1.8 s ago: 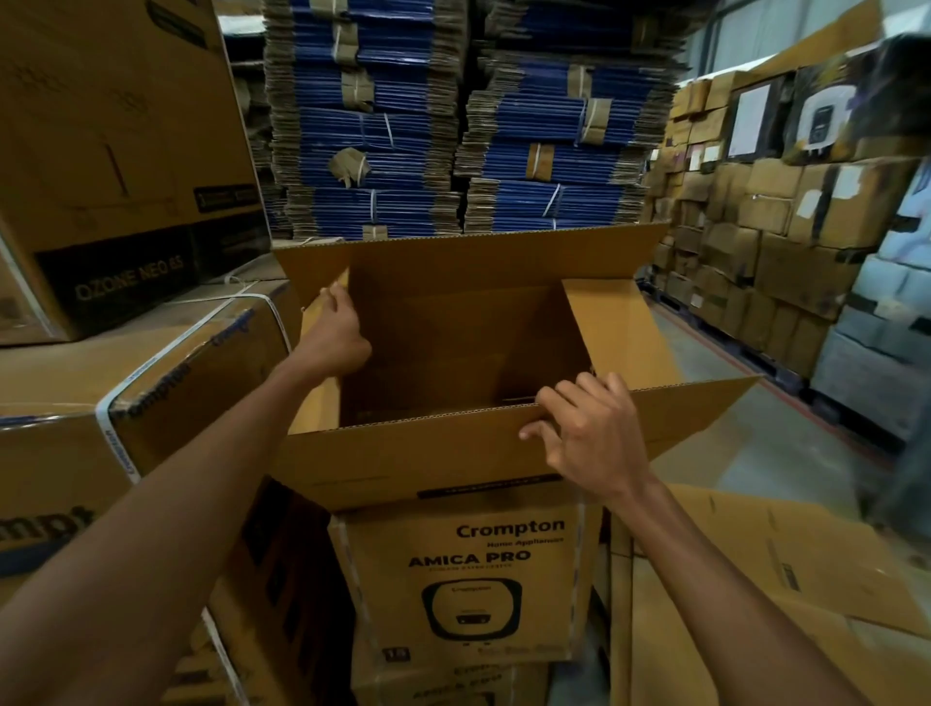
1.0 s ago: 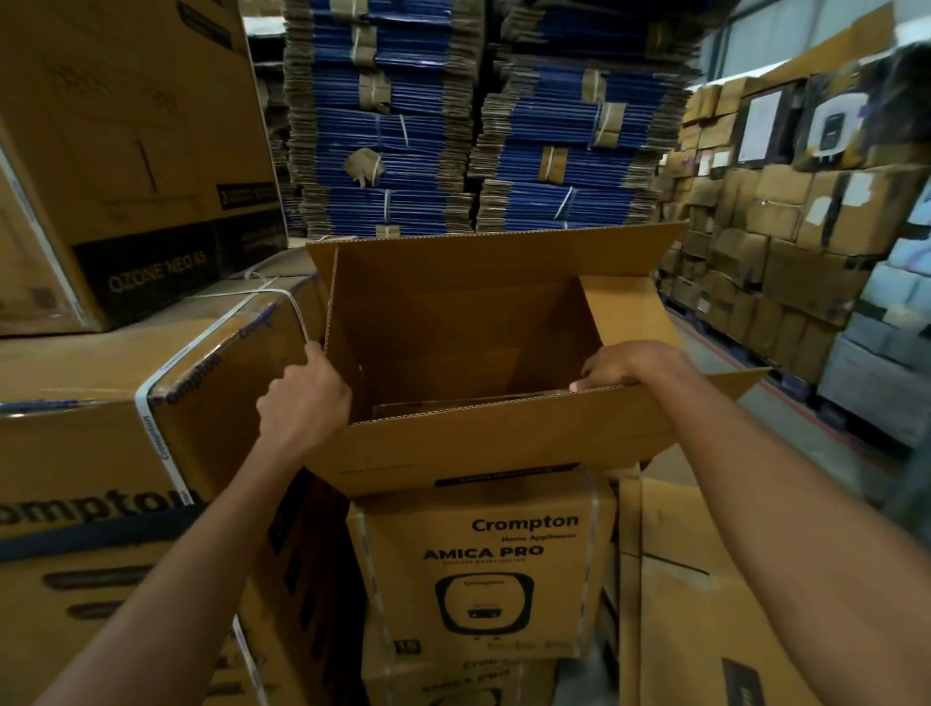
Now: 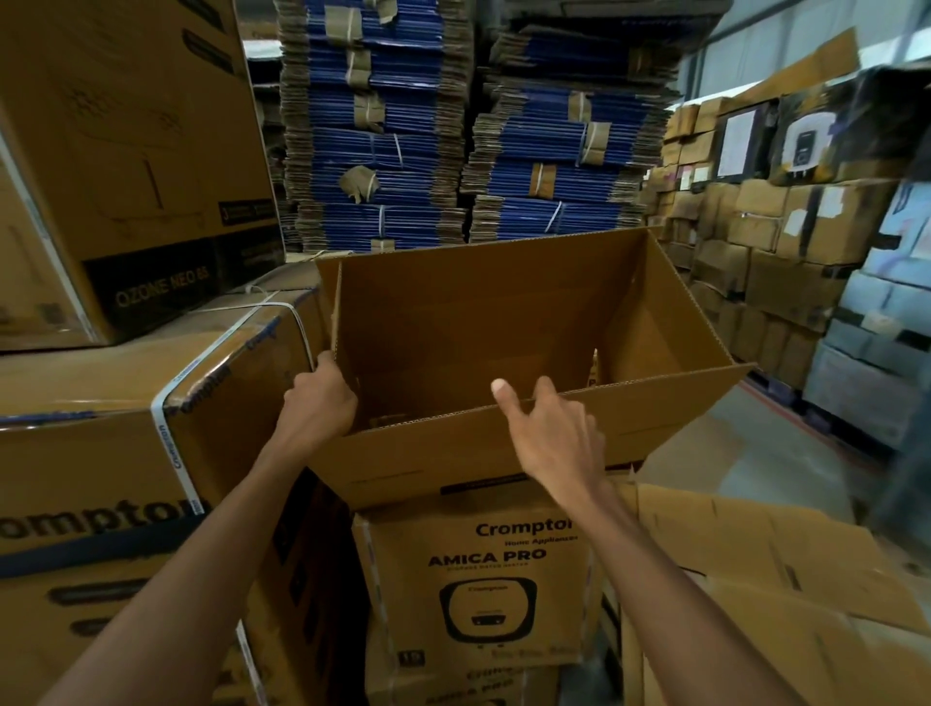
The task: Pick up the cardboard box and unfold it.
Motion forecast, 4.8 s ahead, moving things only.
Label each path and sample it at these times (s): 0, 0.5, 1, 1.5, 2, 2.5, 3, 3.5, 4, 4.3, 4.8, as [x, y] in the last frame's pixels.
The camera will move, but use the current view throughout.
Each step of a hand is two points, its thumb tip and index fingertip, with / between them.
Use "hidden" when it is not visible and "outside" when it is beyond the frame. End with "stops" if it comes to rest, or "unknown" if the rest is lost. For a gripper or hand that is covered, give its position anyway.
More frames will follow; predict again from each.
brown Crompton ceiling fan cardboard box: [502, 364] [481, 367] [480, 369] [445, 339] [485, 419] [494, 457] [557, 470] [751, 546] [897, 684] [862, 704] outside
left hand: [342, 380]/[333, 349] [450, 368]/[463, 356] [515, 471]/[488, 367] [441, 344]/[440, 312] [436, 458]/[424, 448] [446, 527]/[429, 518] [498, 549]/[480, 533] [685, 619]/[647, 587] outside outside outside
right hand: [499, 385]/[539, 373] [513, 287]/[526, 285] [513, 280]/[530, 265] [460, 323]/[443, 350] [530, 443]/[504, 455] [597, 508]/[589, 517] [682, 551]/[668, 564] outside outside outside outside

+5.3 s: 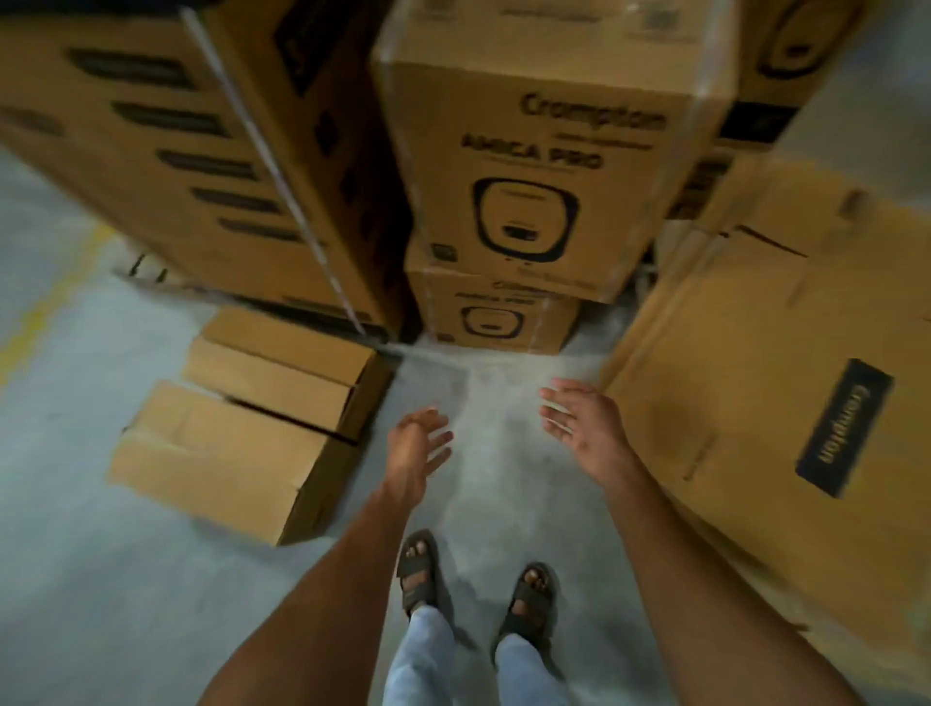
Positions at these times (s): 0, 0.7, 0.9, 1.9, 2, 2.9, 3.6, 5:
brown Crompton ceiling fan cardboard box: [225, 466] [225, 466] [221, 464] outside outside [168, 193] outside outside
left hand: [433, 418]/[441, 412] [254, 517]/[248, 532] [268, 515]/[260, 541] outside outside unknown
right hand: [554, 396]/[551, 386] [299, 443]/[304, 439] [295, 441]/[312, 433] outside outside unknown

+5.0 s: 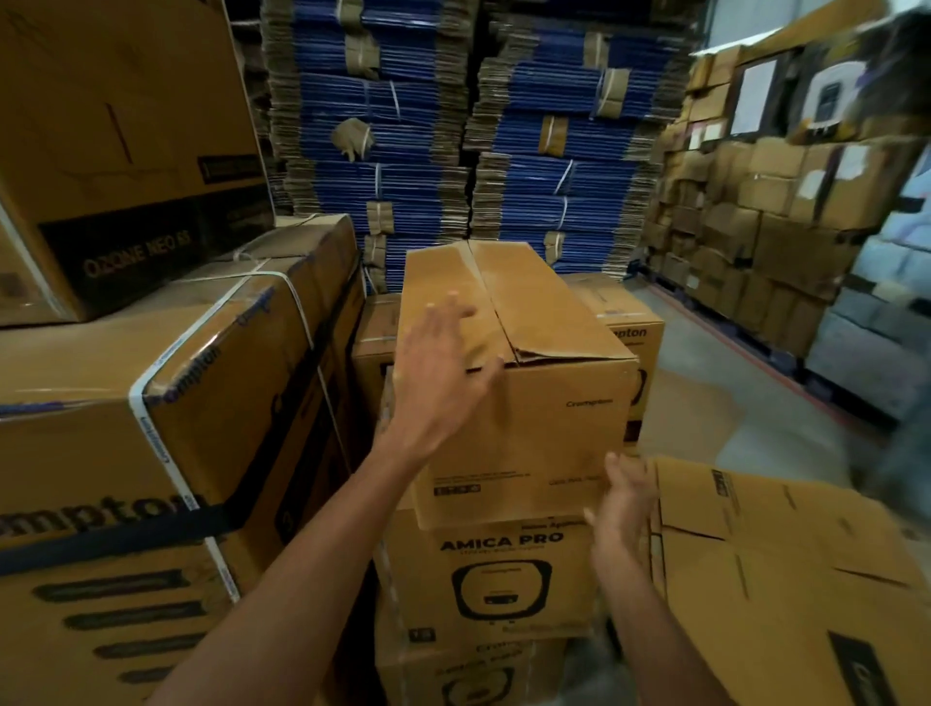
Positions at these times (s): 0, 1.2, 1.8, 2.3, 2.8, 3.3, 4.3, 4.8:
brown Crompton ceiling fan cardboard box: [512, 378] [566, 300] [519, 361] [523, 379] [523, 375] [523, 374] [522, 367] [535, 377]
left hand: [503, 351]/[473, 301] [473, 306]/[457, 269] [537, 490]/[533, 481] [524, 351]/[532, 353] [510, 337]/[502, 344] [547, 351]/[524, 321] [586, 333]/[574, 263] [639, 328]/[598, 383]
right hand: [609, 453]/[618, 457] [617, 323]/[688, 260] [512, 362]/[478, 304] [535, 350]/[538, 343] [525, 348]/[530, 337] [550, 298]/[544, 306] [581, 245]/[575, 268] [574, 379]/[557, 358]

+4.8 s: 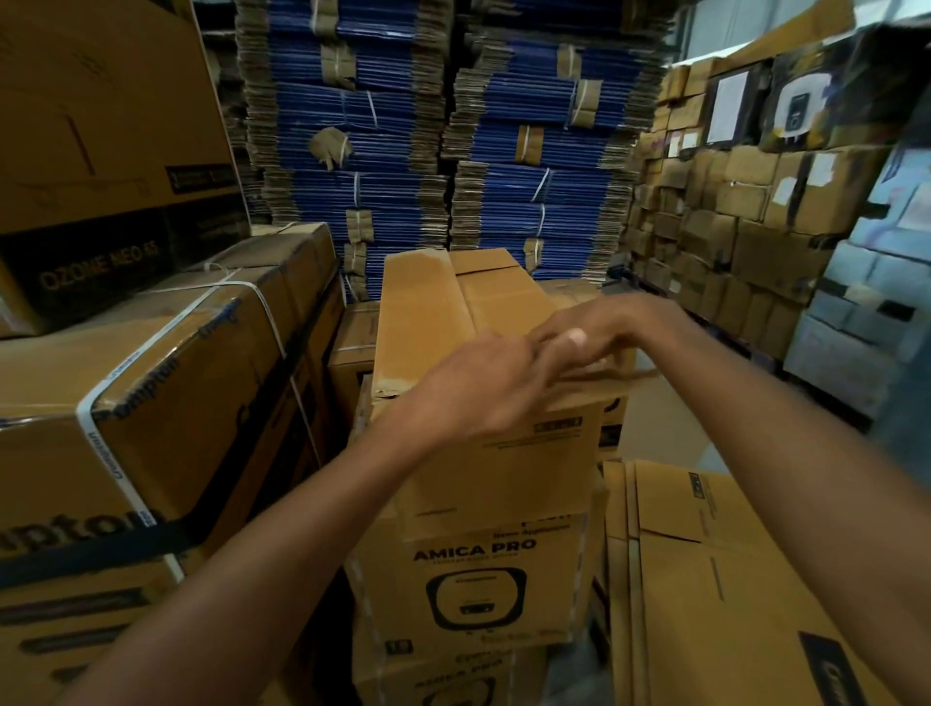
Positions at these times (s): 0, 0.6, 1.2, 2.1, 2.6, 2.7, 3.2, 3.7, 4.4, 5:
brown Crompton ceiling fan cardboard box: [492, 386] [493, 385] [494, 381] [507, 371] [534, 379] [536, 377] [533, 376] [533, 373] [508, 373] [517, 365]
left hand: [582, 336]/[549, 390] [513, 383]/[494, 374] [390, 406]/[439, 335] [436, 388]/[421, 359] [472, 365]/[438, 361] [442, 335]/[408, 311] [372, 352]/[314, 342] [371, 352]/[324, 331] [367, 347]/[319, 322] [356, 339]/[340, 339]
right hand: [532, 386]/[518, 366] [527, 430]/[513, 365] [612, 398]/[587, 376] [620, 391]/[613, 369] [497, 402]/[507, 374] [495, 402]/[507, 372] [490, 380]/[505, 381] [478, 338]/[489, 289] [469, 313]/[474, 288] [499, 323]/[494, 314]

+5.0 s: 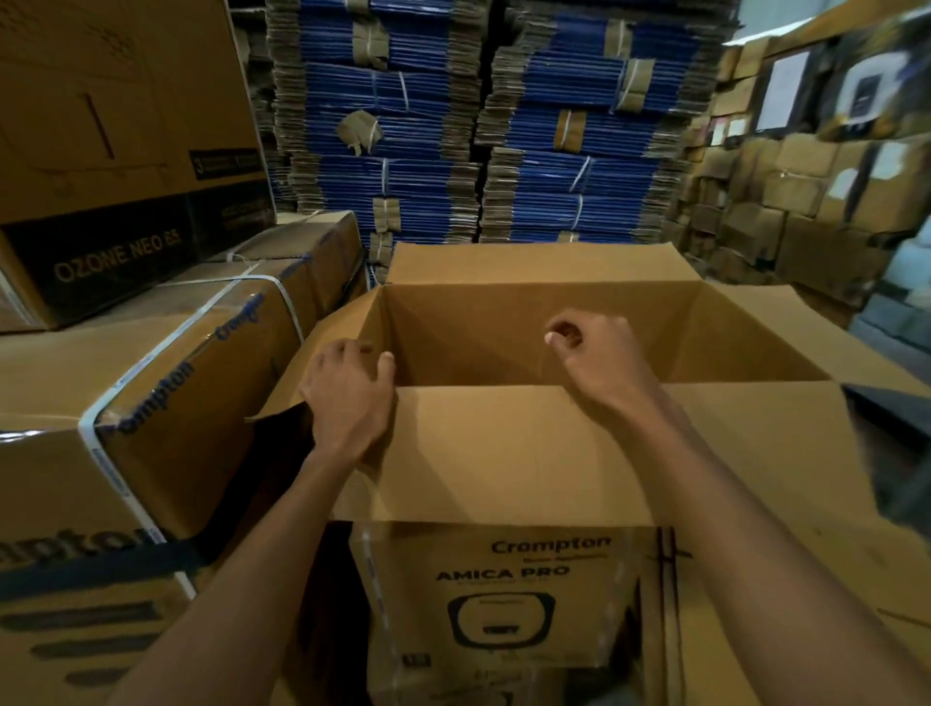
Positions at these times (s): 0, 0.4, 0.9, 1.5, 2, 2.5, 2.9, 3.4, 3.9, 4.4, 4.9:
brown Crompton ceiling fan cardboard box: [567, 386] [554, 398] [562, 377] [572, 352] [580, 467] [566, 410] [533, 429] [544, 436] [534, 422] [536, 417] [526, 417]
left hand: [387, 349]/[368, 347] [326, 425]/[346, 428] unknown
right hand: [548, 336]/[542, 326] [734, 440]/[738, 417] unknown

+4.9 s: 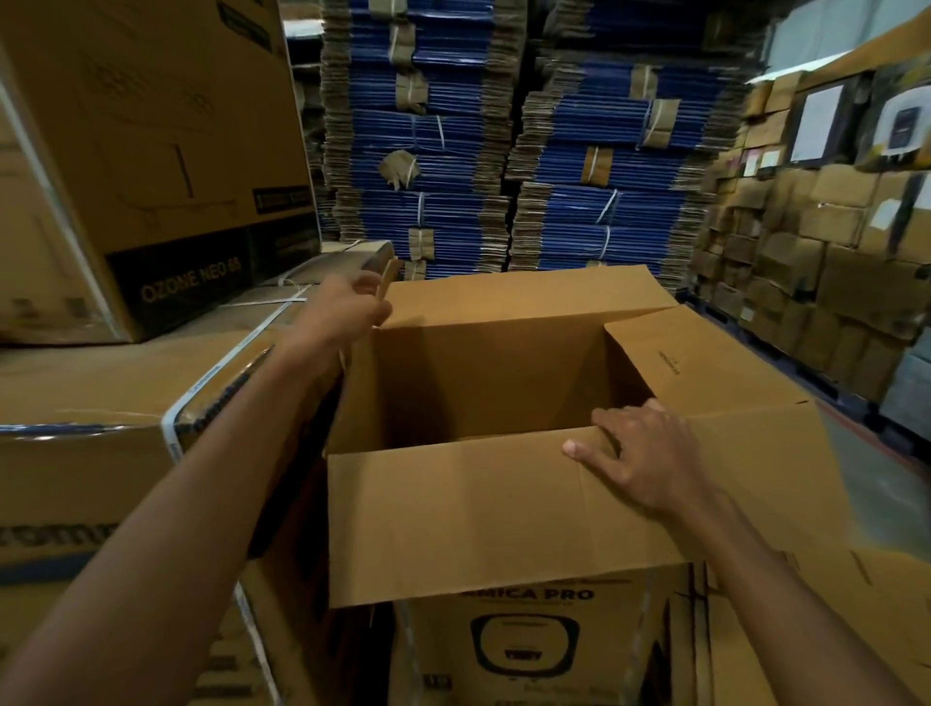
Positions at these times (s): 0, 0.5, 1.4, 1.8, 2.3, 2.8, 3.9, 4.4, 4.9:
brown Crompton ceiling fan cardboard box: [545, 429] [531, 436] [565, 429] [582, 410] [611, 408] [543, 379] [555, 366] [539, 380] [688, 416]
left hand: [393, 309]/[388, 275] [322, 399]/[326, 409] [366, 405]/[361, 433] [410, 357]/[417, 385] [467, 344]/[465, 361] [479, 329]/[499, 356] [499, 396]/[486, 381] [476, 416]/[462, 406] [570, 439]/[563, 435]
right hand: [574, 437]/[588, 427] [562, 411]/[587, 445] [746, 382]/[790, 382] [670, 313]/[673, 309] [641, 397]/[635, 398] [611, 248]/[623, 243] [574, 397]/[549, 442] [732, 426]/[714, 431] [918, 501]/[924, 496]

